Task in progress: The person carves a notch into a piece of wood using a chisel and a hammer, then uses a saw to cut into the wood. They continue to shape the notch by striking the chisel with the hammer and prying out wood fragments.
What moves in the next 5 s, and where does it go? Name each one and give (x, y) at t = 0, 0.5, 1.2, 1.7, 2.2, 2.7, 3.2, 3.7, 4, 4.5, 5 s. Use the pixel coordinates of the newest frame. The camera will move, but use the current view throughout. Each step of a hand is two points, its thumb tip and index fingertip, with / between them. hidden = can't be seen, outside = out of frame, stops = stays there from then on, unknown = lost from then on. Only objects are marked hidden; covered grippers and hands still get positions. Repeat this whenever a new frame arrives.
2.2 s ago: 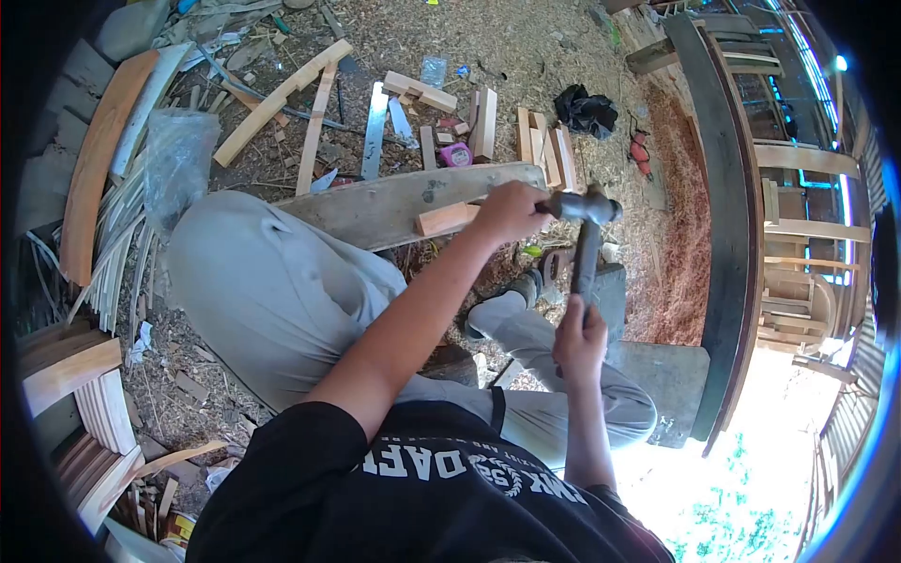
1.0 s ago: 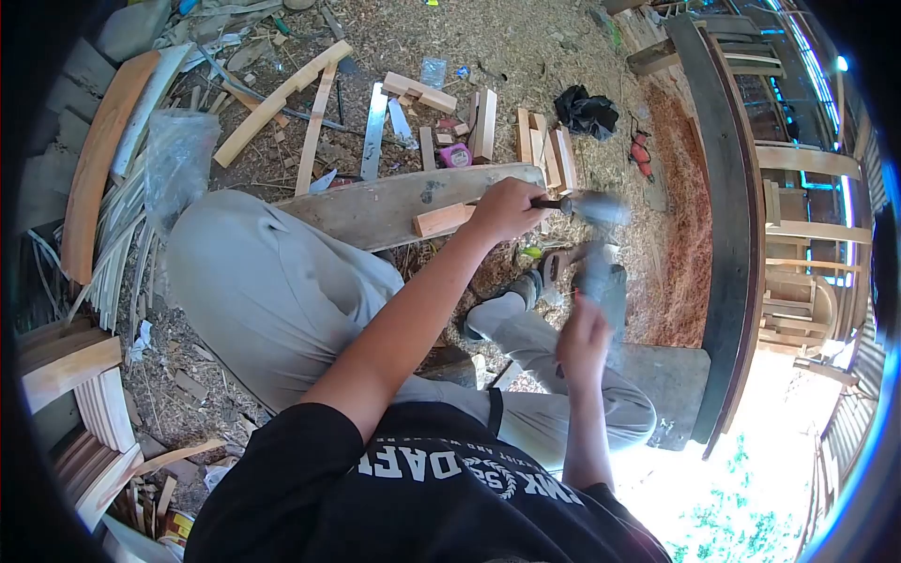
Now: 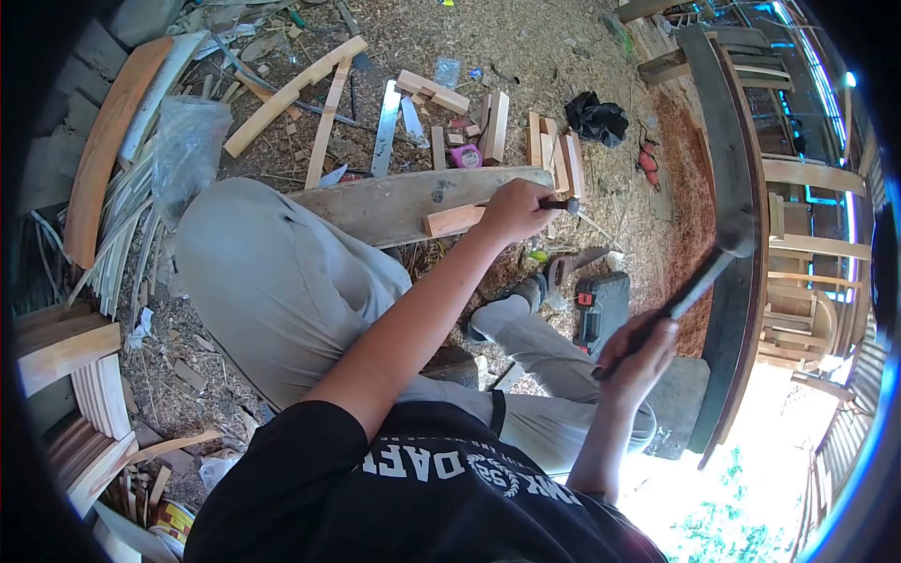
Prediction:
ball-peen hammer: (688, 291) (618, 280) (681, 296) (652, 300) (611, 286) (519, 289) (513, 279) stops
steel chisel: (528, 204) (525, 206) (527, 211) (525, 211) (526, 212) (530, 194) (569, 224) (536, 262) (497, 272) (482, 265) (552, 271)
short wooden block being notched: (472, 217) (472, 217) (472, 217) (472, 217) (472, 217) (495, 210) (524, 202) (528, 230) (500, 215) (481, 209) (485, 211)
left hand: (556, 212)/(543, 214) (549, 212)/(547, 206) (553, 219)/(547, 216) (549, 219)/(547, 217) (548, 221)/(547, 216) (558, 201)/(546, 206) (591, 206)/(570, 231) (564, 313)/(549, 306) (502, 216)/(492, 212) (484, 190)/(469, 193) (485, 191)/(470, 194)
right hand: (670, 319)/(631, 329) (611, 313)/(583, 335) (638, 322)/(606, 333) (617, 317)/(591, 335) (594, 316)/(579, 334) (518, 299)/(509, 315) (524, 299)/(522, 293) (530, 272)/(505, 274) (488, 287)/(474, 297) (483, 282)/(465, 301) (553, 265)/(559, 268)

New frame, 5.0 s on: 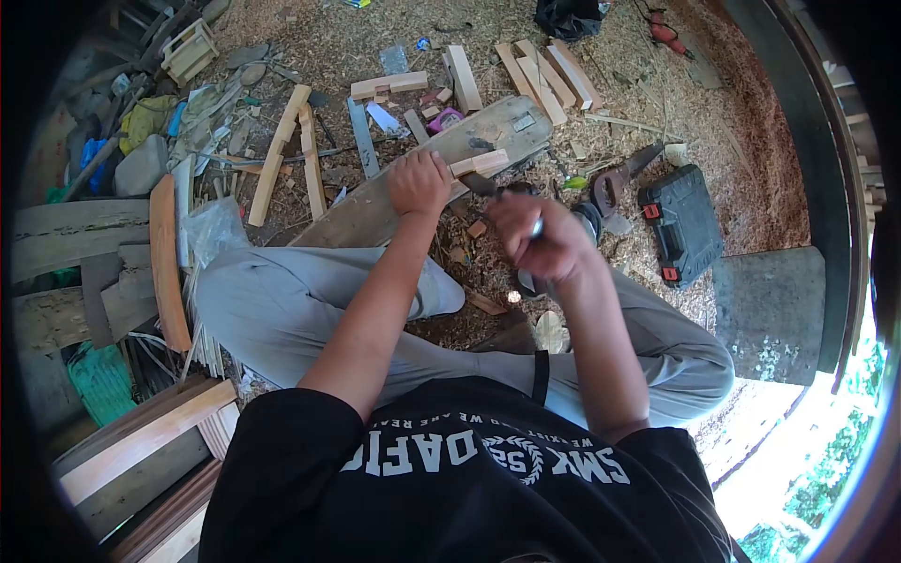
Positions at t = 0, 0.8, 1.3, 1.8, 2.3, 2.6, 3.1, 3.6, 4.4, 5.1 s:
steel chisel: (504, 205) (518, 214) (515, 213) (509, 215) (515, 219) (521, 171) (463, 139) (428, 127) (420, 132) (440, 124)
left hand: (434, 154)/(428, 163) (447, 178)/(442, 164) (451, 181)/(435, 168) (449, 190)/(436, 167) (415, 168)/(415, 153) (417, 169)/(416, 162) (417, 167)/(415, 167) (419, 170)/(417, 167) (419, 169)/(417, 168) (447, 130)/(451, 110)
right hand: (507, 198)/(506, 200) (520, 242)/(504, 245) (520, 238)/(507, 245) (513, 240)/(501, 240) (536, 235)/(540, 223) (549, 171)/(559, 165) (484, 93)/(475, 91) (435, 82)/(430, 80) (411, 94)/(415, 92) (492, 131)/(499, 121)

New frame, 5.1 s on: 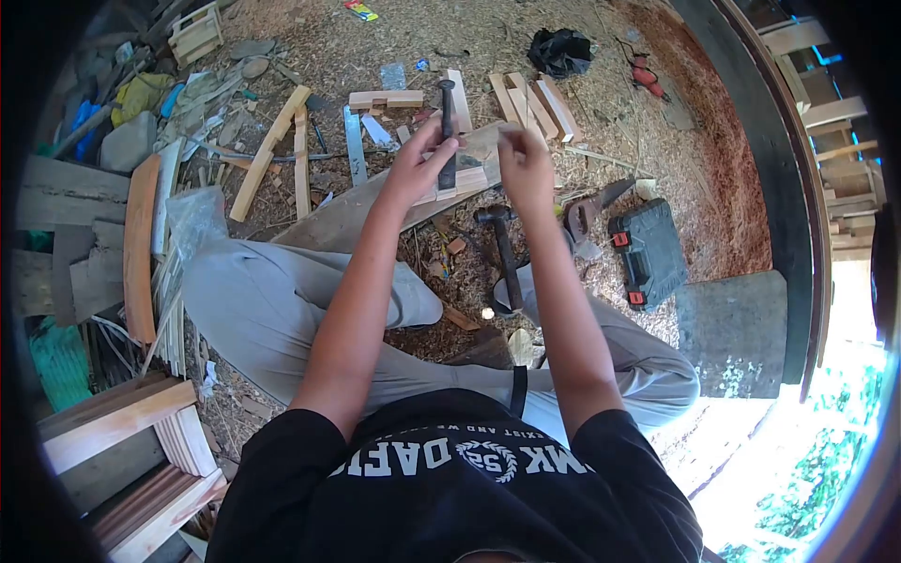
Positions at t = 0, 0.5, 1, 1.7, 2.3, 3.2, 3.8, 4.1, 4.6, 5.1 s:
ball-peen hammer: (504, 248) (502, 241) (572, 213) (495, 135) (581, 71) (524, 164) (542, 203) (641, 144) (548, 181) (538, 135)
steel chisel: (448, 135) (451, 139) (449, 142) (447, 148) (452, 143) (454, 152) (452, 153) (453, 149) (452, 161) (428, 129)
left hand: (454, 141)/(459, 124) (468, 102)/(466, 119) (473, 103)/(458, 138) (478, 112)/(467, 144) (476, 115)/(466, 147) (474, 120)/(469, 152) (473, 128)/(469, 152) (477, 125)/(464, 157) (480, 136)/(470, 159) (447, 94)/(444, 125)
right hand: (494, 148)/(499, 140) (503, 240)/(507, 231) (572, 220)/(578, 213) (527, 168)/(525, 115) (569, 131)/(593, 62) (528, 204)/(534, 143) (534, 229)/(545, 169) (596, 173)/(633, 102) (545, 223)/(554, 155) (536, 176)/(546, 104)

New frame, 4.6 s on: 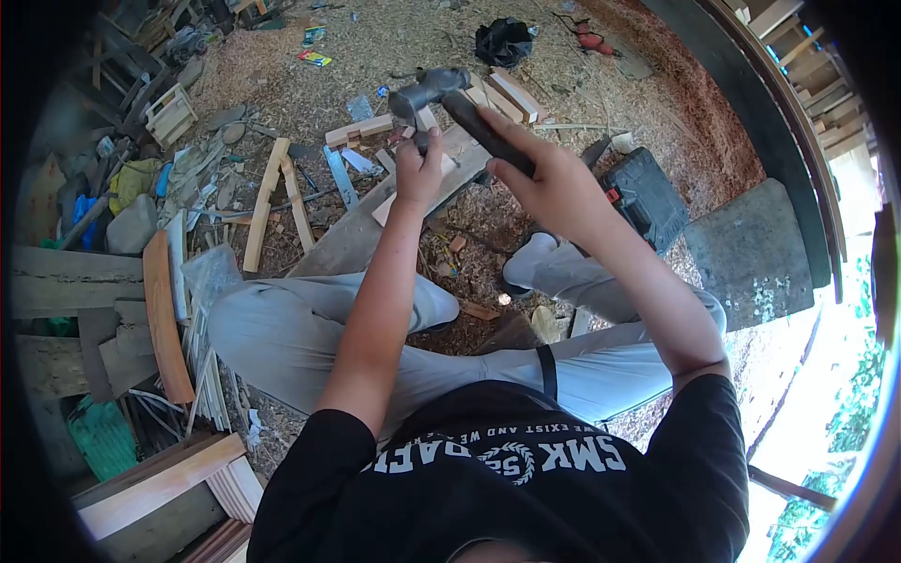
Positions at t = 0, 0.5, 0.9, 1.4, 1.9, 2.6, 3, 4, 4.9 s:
ball-peen hammer: (481, 132) (456, 97) (404, 45) (407, 46) (419, 52) (418, 110) (412, 111) (397, 68) (393, 54)
steel chisel: (421, 159) (392, 137) (387, 127) (386, 131) (389, 132) (389, 137) (388, 135) (386, 135) (380, 140)
left hand: (437, 130)/(437, 153) (399, 103)/(405, 130) (396, 102)/(400, 128) (395, 105)/(405, 130) (398, 107)/(408, 131) (397, 113)/(407, 137) (394, 111)/(404, 135) stops
right hand: (497, 172)/(486, 114) (473, 134)/(462, 75) (431, 81)/(426, 27) (427, 95)/(418, 36) (437, 97)/(429, 42) (441, 134)/(413, 96) (438, 126)/(409, 85) (424, 117)/(402, 61) (421, 103)/(405, 41)

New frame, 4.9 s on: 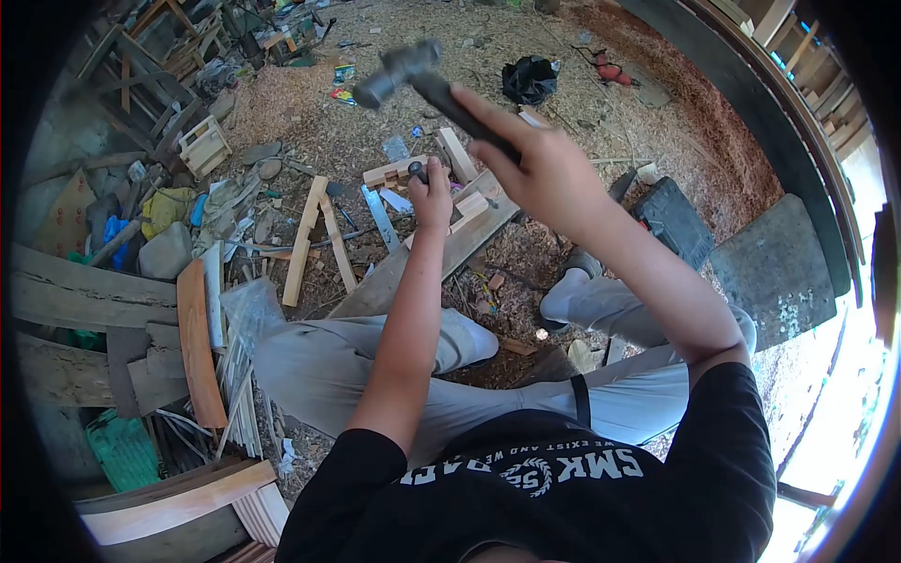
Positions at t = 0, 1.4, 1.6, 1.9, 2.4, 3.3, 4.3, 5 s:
ball-peen hammer: (456, 111) (497, 299) stops
steel chisel: (425, 183) (466, 197) (447, 187) (453, 196) (441, 204) (510, 201) (484, 211) (474, 207)
short wooden block being notched: (452, 218) (465, 227) (458, 232) (458, 237) (462, 237) stops
left hand: (433, 158)/(443, 177) (483, 164)/(482, 150) (453, 176)/(446, 159) (421, 194)/(436, 200) (426, 208)/(412, 205) (437, 203)/(433, 222) (431, 205)/(430, 222) unknown
right hand: (479, 156)/(462, 97) (460, 232)/(468, 205) (448, 212)/(459, 209) (445, 200)/(451, 194) (418, 209)/(436, 218) (539, 159)/(543, 187) (503, 168)/(504, 197) (490, 159)/(491, 189)

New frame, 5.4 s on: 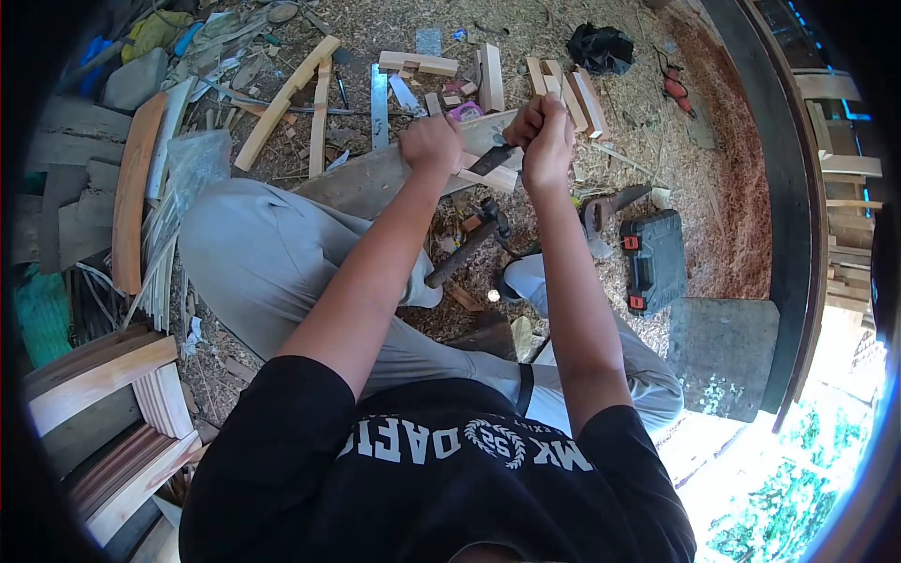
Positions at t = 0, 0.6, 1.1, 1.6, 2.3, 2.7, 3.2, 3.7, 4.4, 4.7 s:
ball-peen hammer: (469, 246) (469, 246) (469, 246) (469, 246) (469, 246) (469, 246) (472, 245) (484, 246) (564, 217) (681, 184)
steel chisel: (512, 145) (499, 126) (510, 133) (515, 135) (513, 130) (510, 128) (521, 143) (526, 142) (512, 135) (513, 132)
left hand: (449, 120)/(440, 134) (449, 119)/(439, 133) (450, 119)/(438, 133) (452, 120)/(440, 132) (506, 116)/(512, 117) (516, 130)/(519, 123) (550, 128)/(553, 140) (559, 131)/(530, 142) (542, 119)/(519, 143) (543, 119)/(519, 142)
right hand: (553, 92)/(536, 123) (526, 59)/(521, 90) (550, 71)/(540, 102) (551, 77)/(542, 109) (531, 70)/(520, 60) (543, 173)/(536, 178) (455, 247)/(488, 241) (475, 242)/(475, 243) (546, 216)/(546, 227) (655, 206)/(645, 211)

